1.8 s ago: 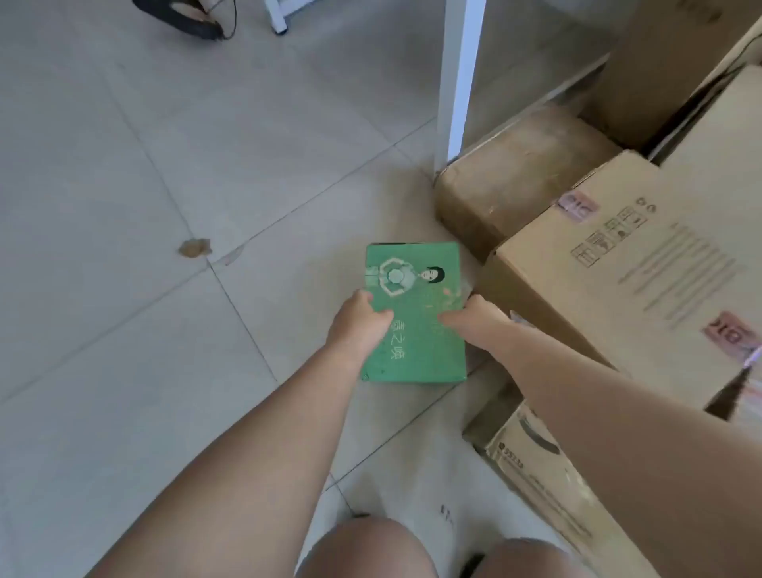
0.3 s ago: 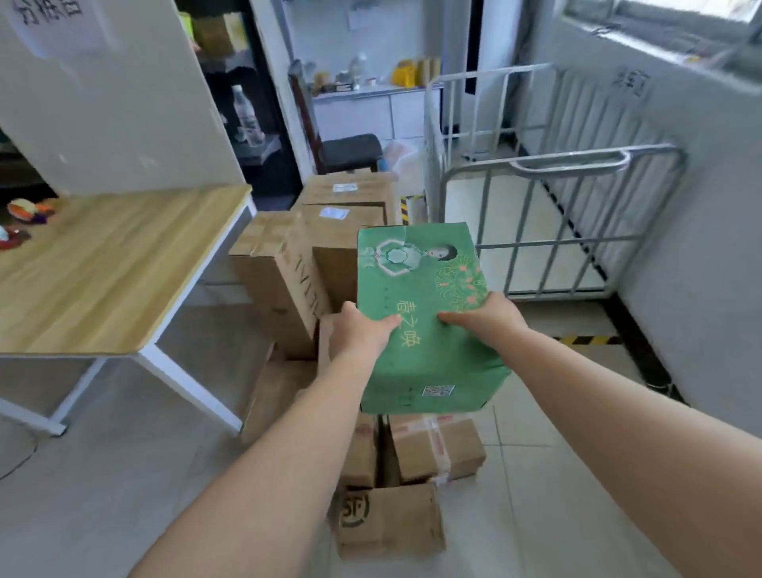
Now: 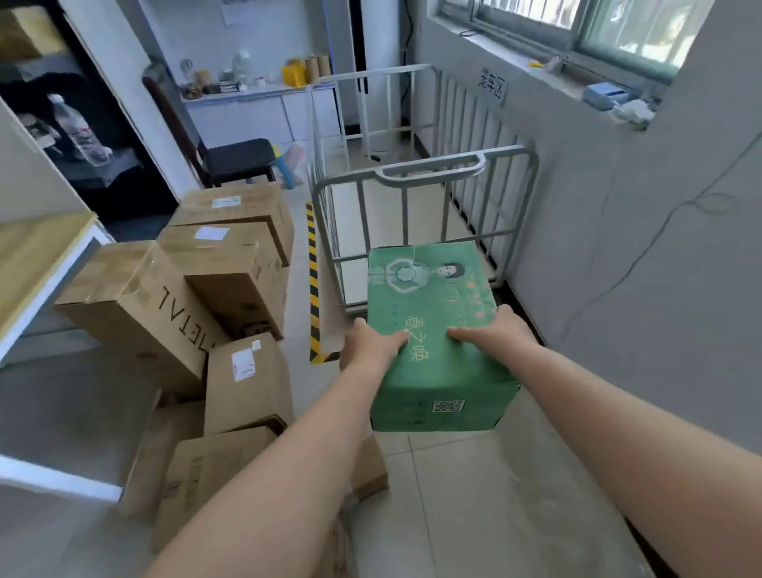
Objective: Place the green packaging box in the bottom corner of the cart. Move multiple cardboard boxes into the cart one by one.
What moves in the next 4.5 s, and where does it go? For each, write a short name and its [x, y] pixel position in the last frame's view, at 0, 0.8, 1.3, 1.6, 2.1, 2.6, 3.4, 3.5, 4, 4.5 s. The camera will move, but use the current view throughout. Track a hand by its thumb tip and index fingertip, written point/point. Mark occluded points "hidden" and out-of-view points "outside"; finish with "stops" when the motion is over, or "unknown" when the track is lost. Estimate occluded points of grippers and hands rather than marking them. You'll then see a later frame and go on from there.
green packaging box: [436, 331] [497, 266] [493, 307] [482, 306] [483, 270] stops
small SF Express cardboard box: [337, 551] [337, 551] [337, 551] [337, 551] [337, 551] [337, 551] [299, 566] [304, 565] outside [190, 393]
left hand: [408, 326]/[376, 326] [479, 259]/[470, 258] [476, 298]/[471, 294] [462, 299]/[458, 291] [418, 240]/[412, 241] [241, 374]/[227, 382] outside [289, 577]/outside outside [153, 404]/[124, 422]
right hand: [445, 324]/[487, 316] [499, 262]/[527, 268] [486, 311]/[501, 320] [473, 312]/[476, 318] [436, 236]/[437, 235] [286, 305]/[280, 301] [284, 573]/[289, 549] [291, 571]/[290, 536] outside/[227, 548] [172, 392]/[202, 350]

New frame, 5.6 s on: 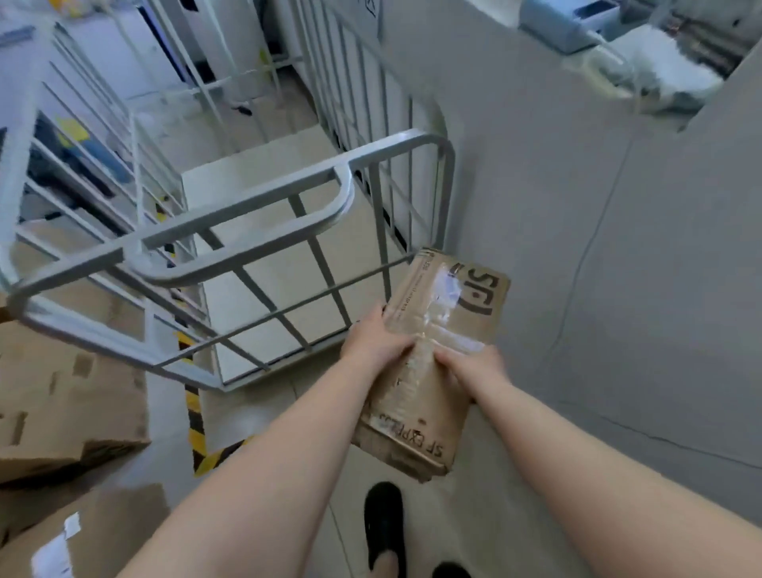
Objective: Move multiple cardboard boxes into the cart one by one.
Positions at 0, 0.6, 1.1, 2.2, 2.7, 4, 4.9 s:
small SF Express cardboard box: [431, 358] [421, 321] [450, 289] stops
cardboard box with pink tape: outside outside outside outside outside outside [357, 375]
left hand: [421, 332]/[393, 306] [394, 308]/[397, 289] [338, 344]/[337, 334] unknown
right hand: [426, 349]/[450, 345] [409, 328]/[426, 333] [389, 337]/[404, 326] outside outside outside [304, 386]/[343, 372]

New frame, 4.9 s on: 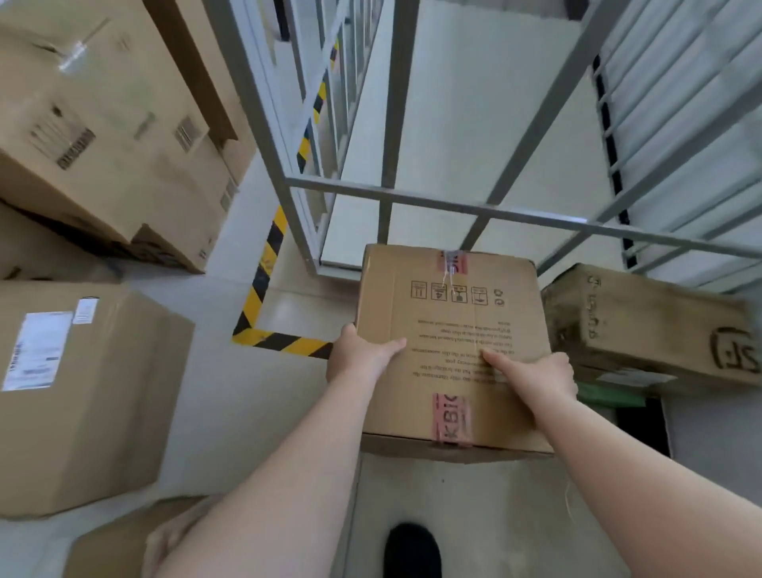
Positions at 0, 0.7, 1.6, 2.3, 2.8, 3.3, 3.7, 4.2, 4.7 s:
cardboard box with pink tape: [452, 348] [488, 322] stops
cardboard box with crossed red-and-white tape: [137, 542] [137, 542] outside [225, 565] [140, 505] [311, 367] [517, 309] [504, 299] [504, 299]
left hand: [403, 335]/[367, 331] [260, 388]/[242, 370] outside [151, 569]/[132, 576] outside [122, 353]/[69, 348] [425, 285]/[363, 234] [200, 301]/[193, 278] outside
right hand: [480, 347]/[537, 361] [272, 393]/[303, 351] outside/[239, 564] [227, 543]/[294, 505] [152, 461]/[265, 412] [368, 272]/[514, 257] [586, 266]/[700, 245] [265, 292]/[311, 238] outside

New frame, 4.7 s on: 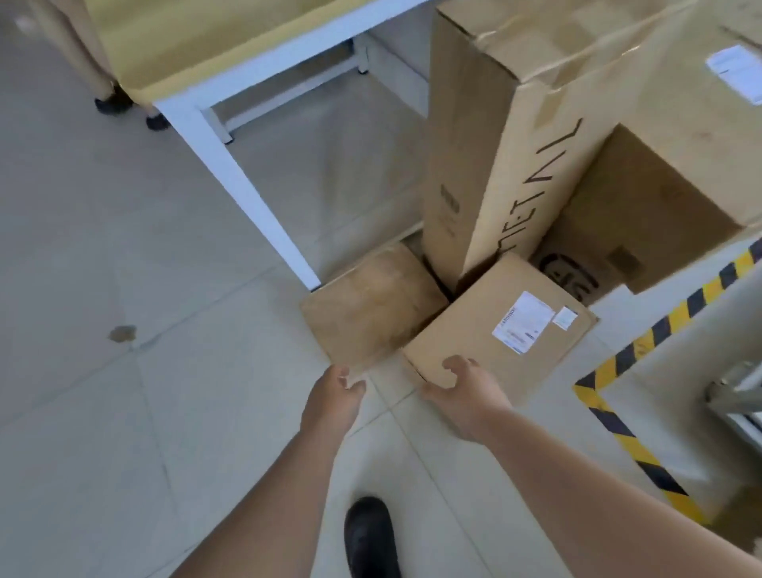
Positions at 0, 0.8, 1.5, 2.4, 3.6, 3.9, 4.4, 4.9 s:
flat worn cardboard box: [371, 305] [359, 316] [299, 350] [298, 353] hidden hidden hidden hidden
left hand: [361, 379]/[348, 371] [336, 326]/[320, 331] [265, 360]/[253, 359] [270, 376]/[249, 396] unknown
right hand: [420, 381]/[441, 359] [364, 284]/[388, 263] [310, 320]/[345, 313] [338, 318]/[377, 303] unknown

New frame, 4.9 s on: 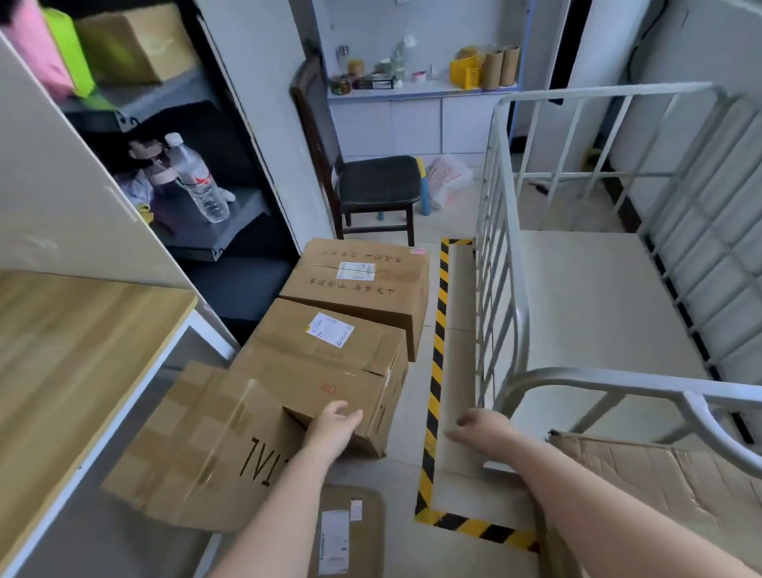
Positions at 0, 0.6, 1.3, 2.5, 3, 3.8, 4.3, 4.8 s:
large cardboard box with Chinese calligraphy: [360, 282] [360, 282] [360, 283] [367, 196] [436, 84] [640, 32] [684, 167] [616, 296]
left hand: [361, 410]/[349, 406] [286, 289]/[278, 291] [320, 266]/[308, 268] [294, 167]/[268, 186] [343, 19]/[301, 41] outside [653, 98]/[624, 94] [599, 240]/[578, 230]
right hand: [443, 428]/[458, 420] [375, 278]/[389, 281] [382, 267]/[414, 261] [412, 163]/[455, 172] [521, 70]/[586, 85] [735, 59]/outside [735, 199]/outside [645, 326]/[686, 378]

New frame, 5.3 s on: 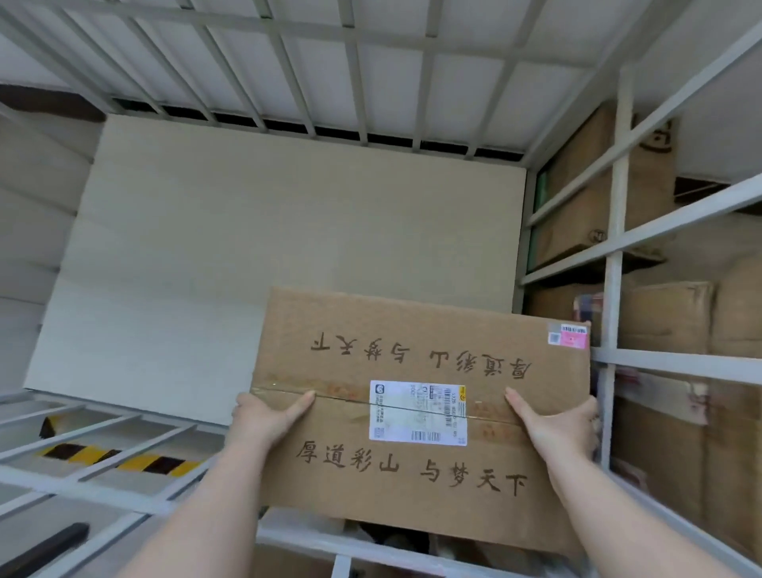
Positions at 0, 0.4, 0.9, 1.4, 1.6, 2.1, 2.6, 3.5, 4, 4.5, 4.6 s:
left hand: [317, 394]/[260, 404] [236, 370]/[189, 332] outside unknown
right hand: [504, 394]/[584, 397] [448, 344]/[501, 320] outside/[2, 308] unknown

